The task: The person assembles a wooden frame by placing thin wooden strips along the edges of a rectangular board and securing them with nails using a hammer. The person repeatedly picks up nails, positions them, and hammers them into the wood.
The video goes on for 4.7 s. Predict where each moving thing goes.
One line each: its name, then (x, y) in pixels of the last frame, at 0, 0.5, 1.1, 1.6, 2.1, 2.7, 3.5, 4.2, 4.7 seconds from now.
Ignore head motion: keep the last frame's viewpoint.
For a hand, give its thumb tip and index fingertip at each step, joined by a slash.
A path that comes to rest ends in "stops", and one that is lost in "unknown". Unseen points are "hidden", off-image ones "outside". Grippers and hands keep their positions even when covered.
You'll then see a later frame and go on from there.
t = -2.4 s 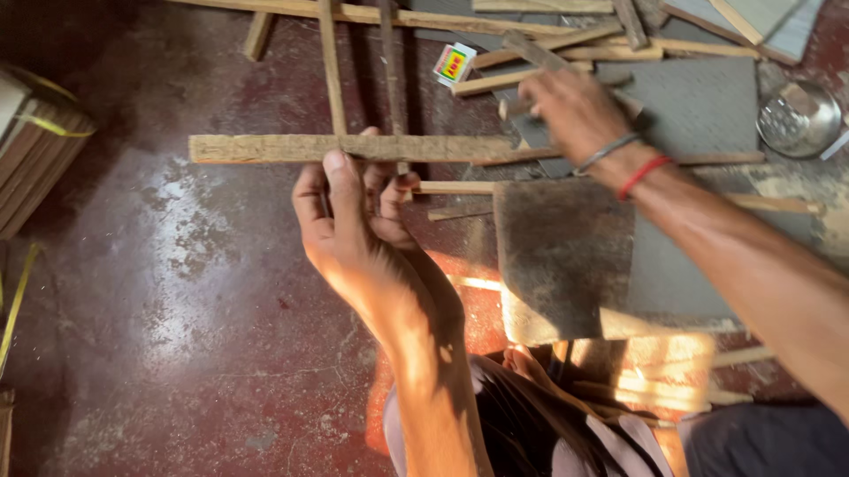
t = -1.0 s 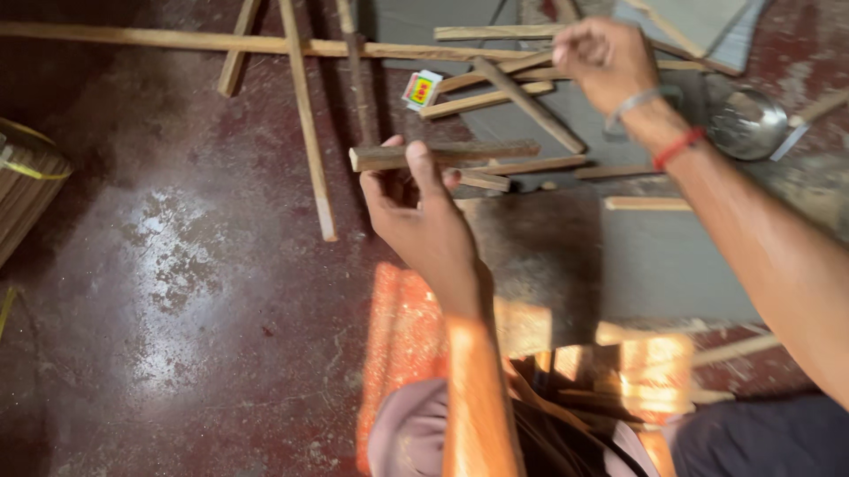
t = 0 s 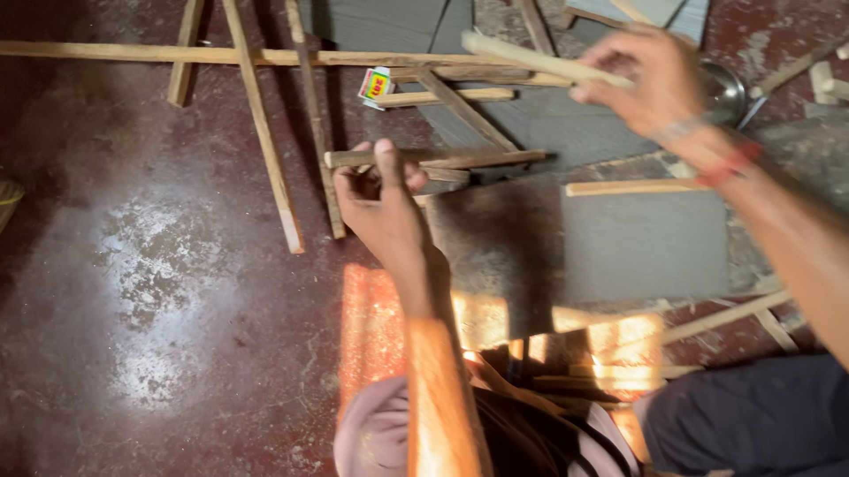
short dark wooden strip: (414, 156) (398, 133) (444, 120) stops
pale wooden strip: (547, 61) (703, 230) (698, 276) (683, 283) (689, 292) (712, 316) (701, 367) (707, 379) (687, 376)
grey rectangular board with attached strip: (646, 241) (646, 241) (646, 241) (646, 241) (638, 252) (682, 309) (769, 366) (769, 372) (741, 352)
left hand: (384, 145)/(374, 144) (375, 157)/(358, 148) (465, 181)/(403, 167) (576, 280)/(535, 252) (564, 326)/(524, 293) (675, 404)/(640, 358) (728, 432)/(708, 398) (740, 446)/(713, 401) (712, 427)/(690, 393)
right hand: (579, 94)/(588, 69) (751, 269)/(744, 258) (741, 297)/(753, 274) (733, 294)/(757, 262) (729, 289)/(750, 256) (720, 340)/(715, 300) (737, 433)/(748, 386) (750, 423)/(762, 367) (734, 476)/(751, 421)

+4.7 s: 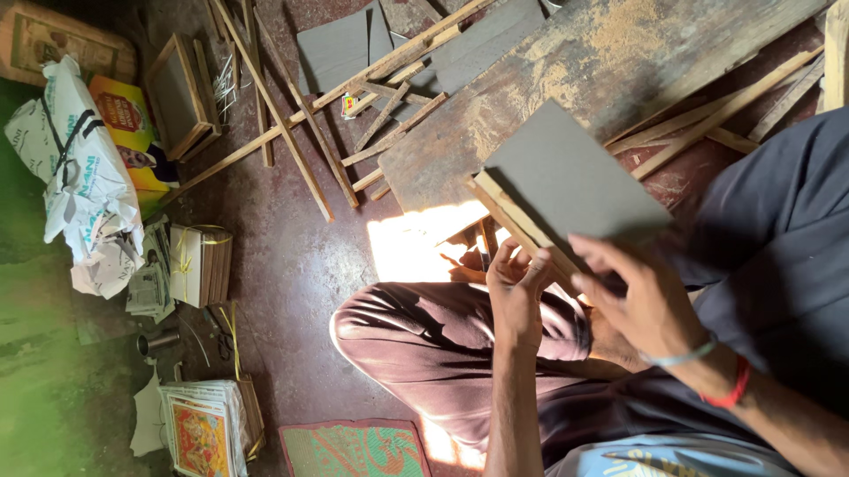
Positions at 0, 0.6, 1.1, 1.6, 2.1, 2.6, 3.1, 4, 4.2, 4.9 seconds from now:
pale wooden strip: (528, 223) (527, 230) (527, 229) (557, 179) (538, 137) (471, 46) (463, 59) stops
light brown wooden strip: (427, 48) (427, 48) (427, 48) (427, 48) (427, 48) (427, 48) (417, 44) (479, 48) (507, 89) (466, 206)
grey rectangular board with attached strip: (570, 189) (564, 187) (554, 197) (528, 204) (501, 194) (484, 188) (461, 176) (475, 182) (474, 190) (486, 190)
left hand: (549, 252)/(542, 235) (545, 252)/(538, 236) (547, 252)/(538, 241) (511, 252)/(517, 255) (484, 234)/(481, 227) (488, 228)/(480, 222) (481, 216)/(471, 216) (479, 218)/(474, 210) (479, 224)/(473, 216) (478, 226)/(486, 216)
right hand: (576, 283)/(573, 238) (584, 293)/(571, 261) (584, 297)/(564, 265) (628, 217)/(626, 190) (601, 158)/(597, 130) (533, 25)/(524, 11) (464, 39)/(461, 22) (555, 45)/(550, 57) (591, 88)/(584, 101) (514, 254)/(506, 236)

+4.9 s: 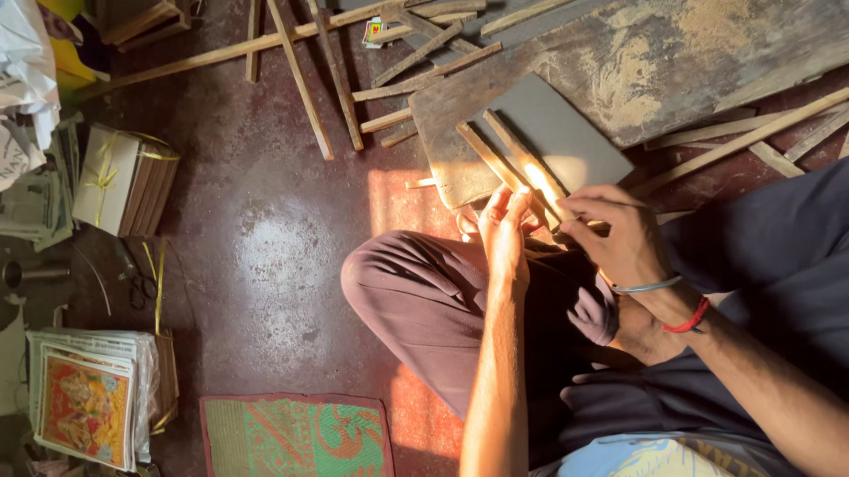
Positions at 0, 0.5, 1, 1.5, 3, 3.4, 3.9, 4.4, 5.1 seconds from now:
light brown wooden strip: (528, 164) (521, 165) (523, 171) (524, 171) (561, 134) (554, 144) (562, 143) (532, 176) hidden
grey rectangular board with attached strip: (547, 152) (553, 154) (559, 154) (560, 151) (530, 168) (531, 169) (573, 146) (581, 132) (558, 125)
left hand: (523, 191)/(527, 184) (531, 194)/(534, 182) (536, 193)/(533, 181) (536, 193)/(534, 183) (523, 204)/(505, 202) (521, 210)/(497, 206) (552, 171)/(529, 157) (557, 164)/(538, 173) (555, 183)/(551, 179)
right hand: (569, 224)/(565, 203) (565, 226)/(558, 204) (570, 225)/(564, 211) (560, 234)/(565, 215) (619, 173)/(622, 157) (612, 178)/(611, 160) (654, 179)/(662, 155) (662, 215)/(666, 207) (642, 177)/(642, 134)

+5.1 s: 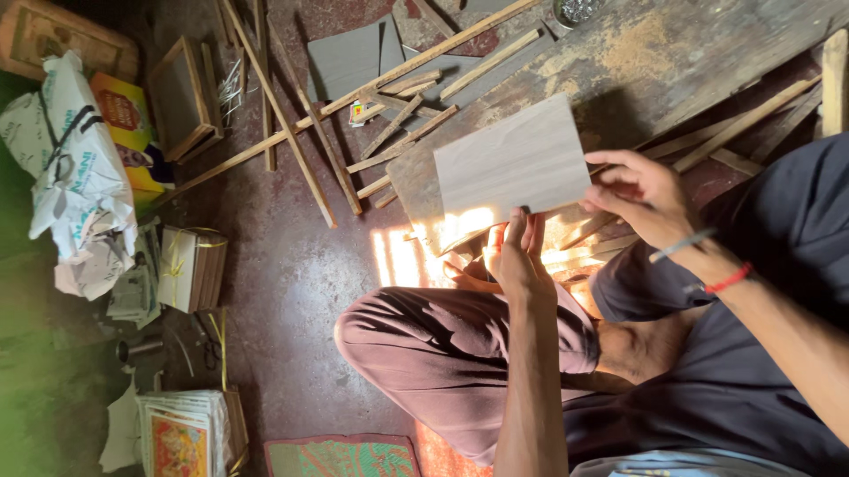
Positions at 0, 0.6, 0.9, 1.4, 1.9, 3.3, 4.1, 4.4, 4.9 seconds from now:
grey rectangular board with attached strip: (512, 163) (510, 161) (512, 155) (509, 152) (506, 147) (495, 150) stops
steel bowl of nails: (580, 7) (580, 7) (580, 7) (580, 7) (580, 7) (580, 7) (580, 7) (574, 4) outside
left hand: (519, 213)/(519, 209) (526, 201)/(525, 197) (495, 217)/(487, 217) (468, 224)/(472, 223) (466, 214)/(459, 212) (523, 199)/(523, 169) (543, 195)/(539, 167) (541, 193)/(538, 163) (529, 189)/(538, 160)
right hand: (592, 198)/(589, 160) (594, 167)/(591, 161) (599, 157)/(592, 156) (592, 157)/(589, 153) (586, 150)/(584, 144) (568, 162)/(562, 148) (570, 149)/(565, 142) (586, 1)/outside outside

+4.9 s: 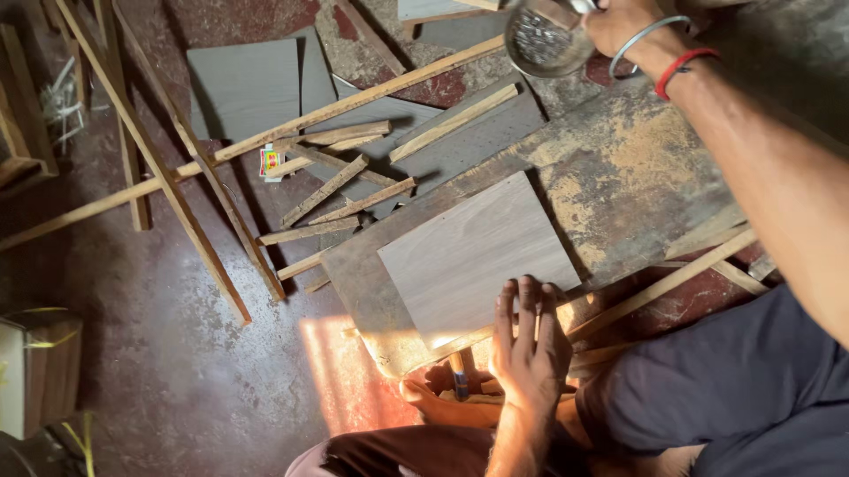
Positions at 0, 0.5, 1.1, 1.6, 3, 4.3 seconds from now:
steel bowl of nails: (549, 34) (676, 170) (682, 185) stops
hammer with blue-banded wooden handle: (459, 376) (459, 376) (459, 376) (459, 376) outside (843, 212)
left hand: (532, 314)/(543, 281) (548, 302)/(559, 288) (550, 306)/(558, 283) (560, 312)/(572, 296) (533, 324)/(546, 299) (528, 316)/(540, 285)
right hand: (588, 20)/(599, 23) (724, 150)/(715, 124) (725, 159)/(731, 152) (566, 397)/(556, 383) (825, 181)/(827, 176) (670, 188)/(688, 163)

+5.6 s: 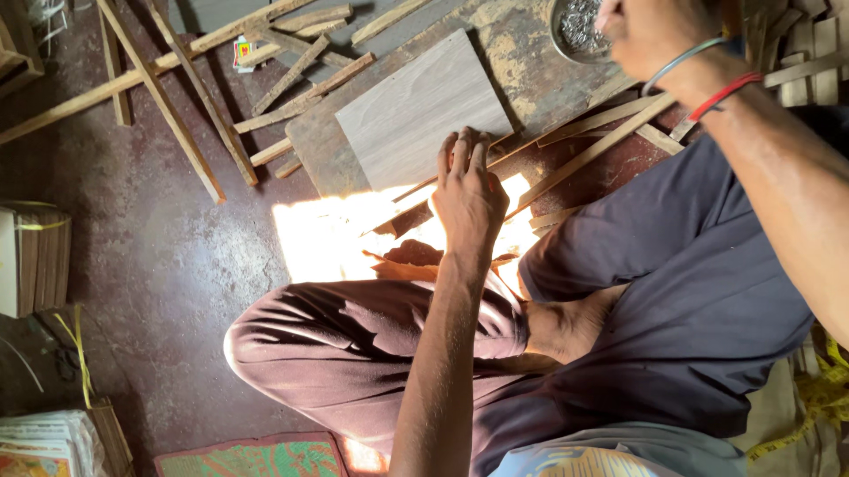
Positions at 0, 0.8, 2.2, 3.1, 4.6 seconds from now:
left hand: (471, 172)/(482, 137) (476, 172)/(485, 136) (479, 170)/(486, 138) (489, 178)/(481, 134) (500, 144)/(493, 131)
right hand: (606, 28)/(606, 28) (642, 12)/(635, 21) (629, 6)/(618, 17) (511, 120)/(509, 111) (506, 123)/(501, 100)

